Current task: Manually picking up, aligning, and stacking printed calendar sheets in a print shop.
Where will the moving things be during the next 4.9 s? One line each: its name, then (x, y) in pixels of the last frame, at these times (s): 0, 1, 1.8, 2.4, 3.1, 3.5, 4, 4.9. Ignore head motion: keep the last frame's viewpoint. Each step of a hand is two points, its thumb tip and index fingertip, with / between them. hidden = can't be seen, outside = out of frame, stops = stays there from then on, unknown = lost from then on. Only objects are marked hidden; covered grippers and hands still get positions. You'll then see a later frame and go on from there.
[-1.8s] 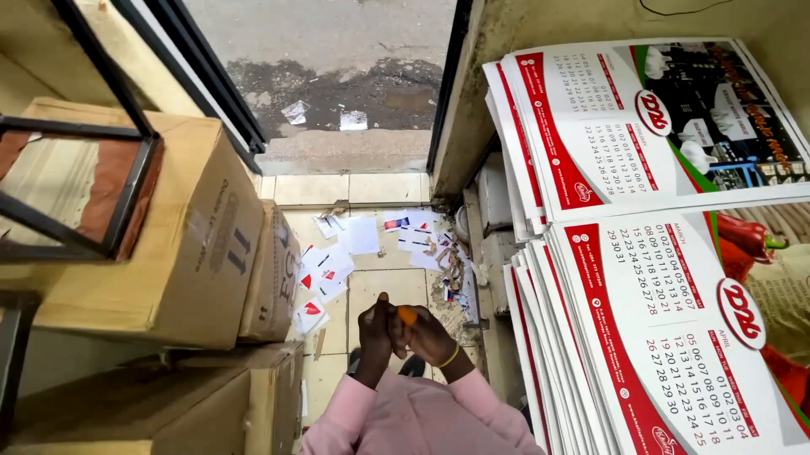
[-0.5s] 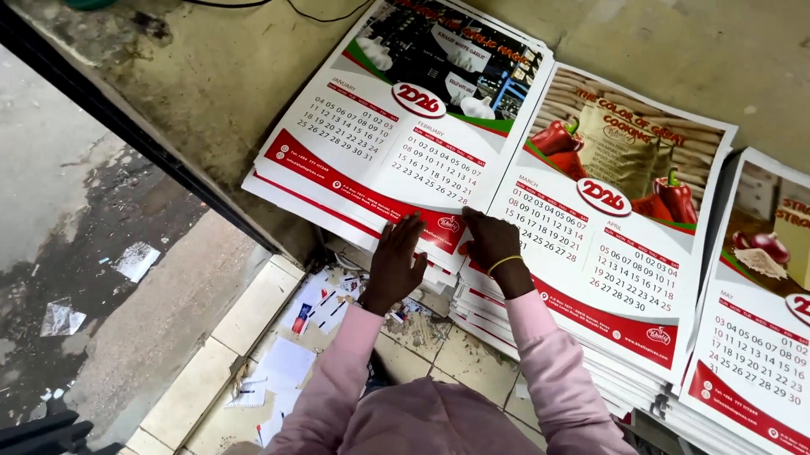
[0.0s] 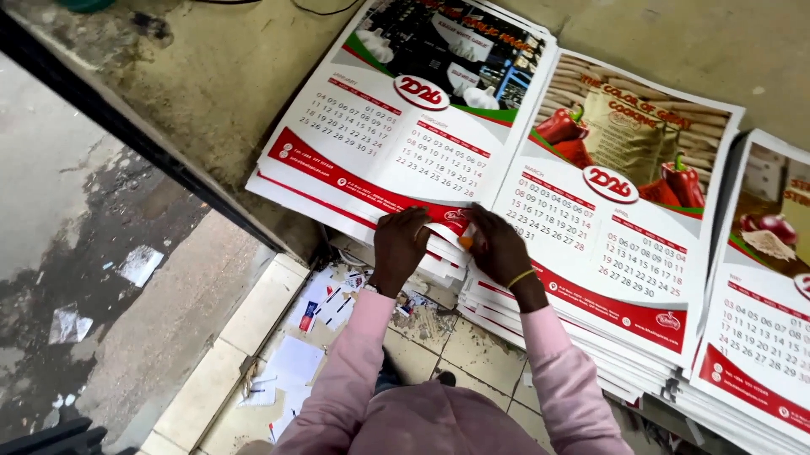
set of 2026 calendar sheets with garlic picture on top: (418, 99) (457, 146) (581, 167) (592, 183) (639, 225) (791, 274) outside outside
left hand: (430, 225)/(430, 219) (546, 266)/(544, 268) (636, 309)/(650, 315) (698, 335)/(708, 324) outside/(800, 376) outside outside outside
right hand: (475, 240)/(465, 213) outside (759, 399)/(742, 375) (699, 332)/(688, 319) outside outside outside outside

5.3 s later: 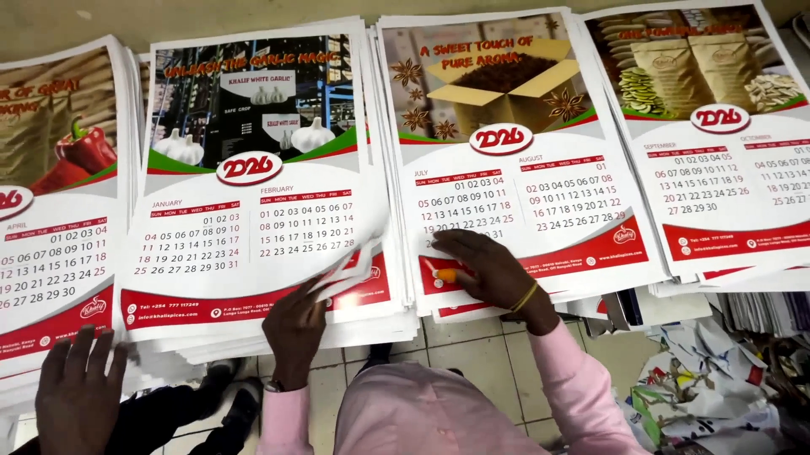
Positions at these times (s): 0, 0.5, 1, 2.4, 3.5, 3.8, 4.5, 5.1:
set of 2026 calendar sheets with garlic picture on top: (251, 174) (373, 184) (546, 145) (609, 161) outside outside outside outside
left hand: (314, 300)/(325, 283) (366, 266)/(373, 261) (596, 216)/(603, 224) (646, 255)/(640, 266) outside outside outside outside
right hand: (445, 274)/(434, 242) (678, 338)/(667, 313) (694, 274)/(677, 249) (795, 326)/(801, 298) outside outside outside outside

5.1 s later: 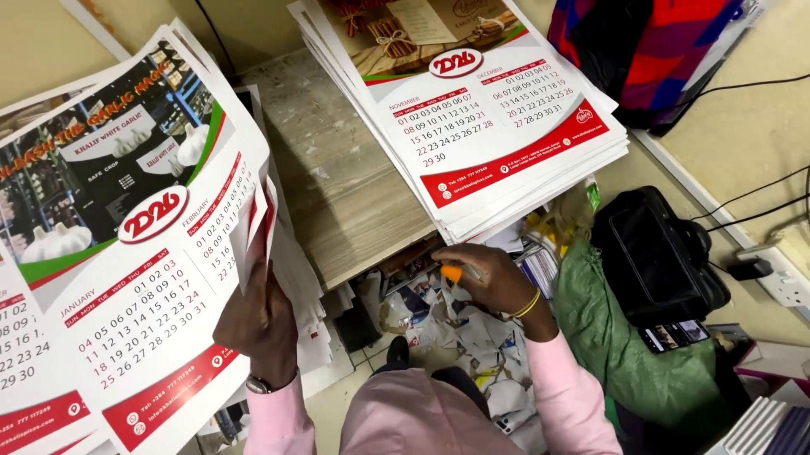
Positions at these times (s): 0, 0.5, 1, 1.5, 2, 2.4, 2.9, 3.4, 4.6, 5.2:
set of 2026 calendar sheets with garlic picture on top: (154, 220) (295, 139) (484, 43) (473, 62) (487, 49) (501, 40) (486, 38) (473, 47) (545, 175) (593, 340)
left hand: (250, 271)/(263, 262) (354, 172)/(363, 173) (570, 105)/(573, 99) (596, 106)/(600, 92) (588, 116)/(596, 92) (608, 100)/(606, 70) (441, 84)/(391, 90) (416, 72)/(367, 75) (442, 262)/(395, 273) (506, 389)/(486, 393)
right hand: (454, 275)/(436, 255) (540, 187)/(530, 167) (636, 117)/(611, 106) (610, 112)/(585, 104) (614, 87)/(625, 49) (609, 109)/(591, 101) (592, 113)/(586, 97) (561, 127)/(565, 125) (669, 185)/(658, 167) (623, 290)/(594, 305)

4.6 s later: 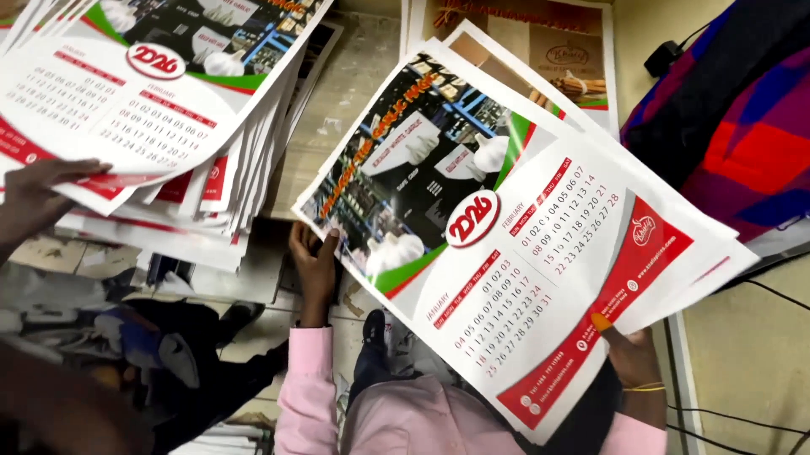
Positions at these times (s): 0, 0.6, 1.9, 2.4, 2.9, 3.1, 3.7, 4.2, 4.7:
set of 2026 calendar sheets with garlic picture on top: (481, 225) (445, 390) outside (74, 444) (78, 449) (17, 451) outside outside outside
left hand: (333, 233)/(300, 220) (357, 400)/(344, 392) outside outside outside outside outside outside outside
right hand: (598, 316)/(609, 296) (500, 387)/(467, 382) outside outside outside outside outside outside outside

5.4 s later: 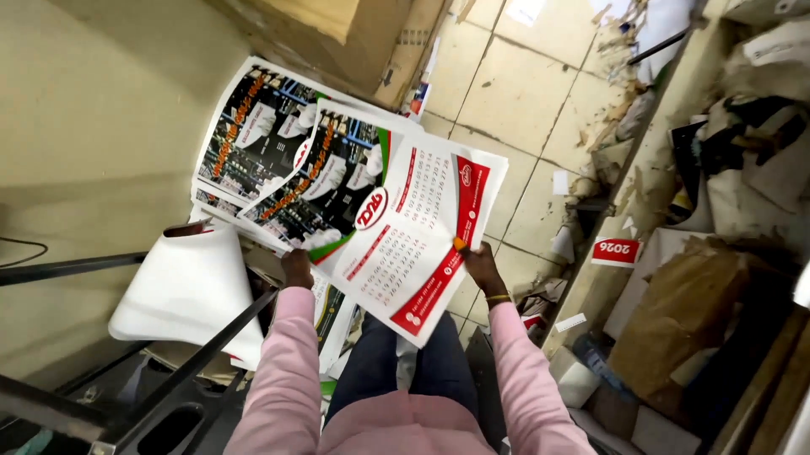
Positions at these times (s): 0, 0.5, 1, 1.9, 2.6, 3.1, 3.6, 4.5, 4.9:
set of 2026 calendar sheets with garlic picture on top: (373, 211) (317, 183) (305, 159) (320, 143) (320, 143) (320, 143) (320, 143) hidden hidden
left hand: (304, 268)/(305, 258) (355, 290)/(349, 288) (332, 274)/(334, 273) (572, 312)/(571, 313) (643, 111)/(679, 141) outside/(699, 1) outside outside outside
right hand: (449, 239)/(447, 242) (372, 188)/(374, 192) (369, 192)/(375, 195) (567, 313)/(547, 285) (631, 116)/(608, 90) outside outside outside outside

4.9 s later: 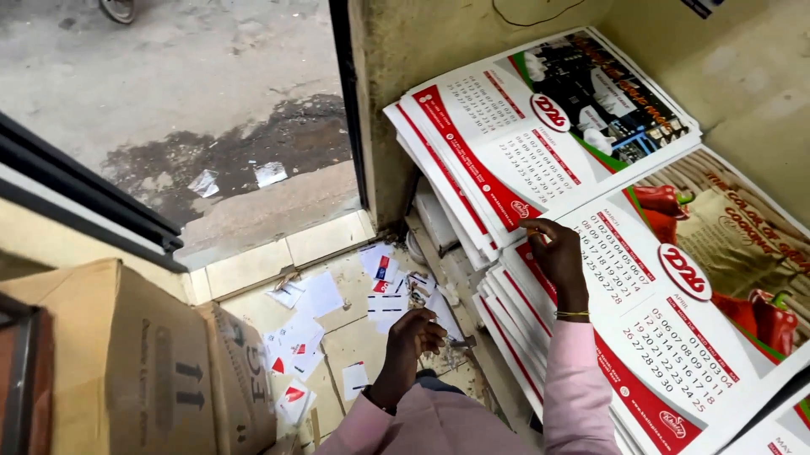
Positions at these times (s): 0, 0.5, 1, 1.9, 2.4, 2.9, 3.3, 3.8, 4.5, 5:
set of 2026 calendar sheets with garlic picture on top: (547, 116) (547, 116) (546, 117) (543, 117) (601, 148) (706, 270) (677, 279) (680, 272) (784, 378) outside
left hand: (426, 316)/(434, 319) (478, 187)/(495, 178) (483, 179)/(501, 168) (501, 167)/(509, 166) (622, 210)/(619, 201) (700, 364)/(721, 380) (694, 399)/(714, 406) (691, 410)/(706, 416) outside outside
right hand: (533, 237)/(520, 223) (514, 220)/(533, 188) (525, 207)/(526, 186) (529, 255)/(534, 245) (646, 449)/(643, 437) outside outside/(697, 425) outside/(778, 438) outside outside

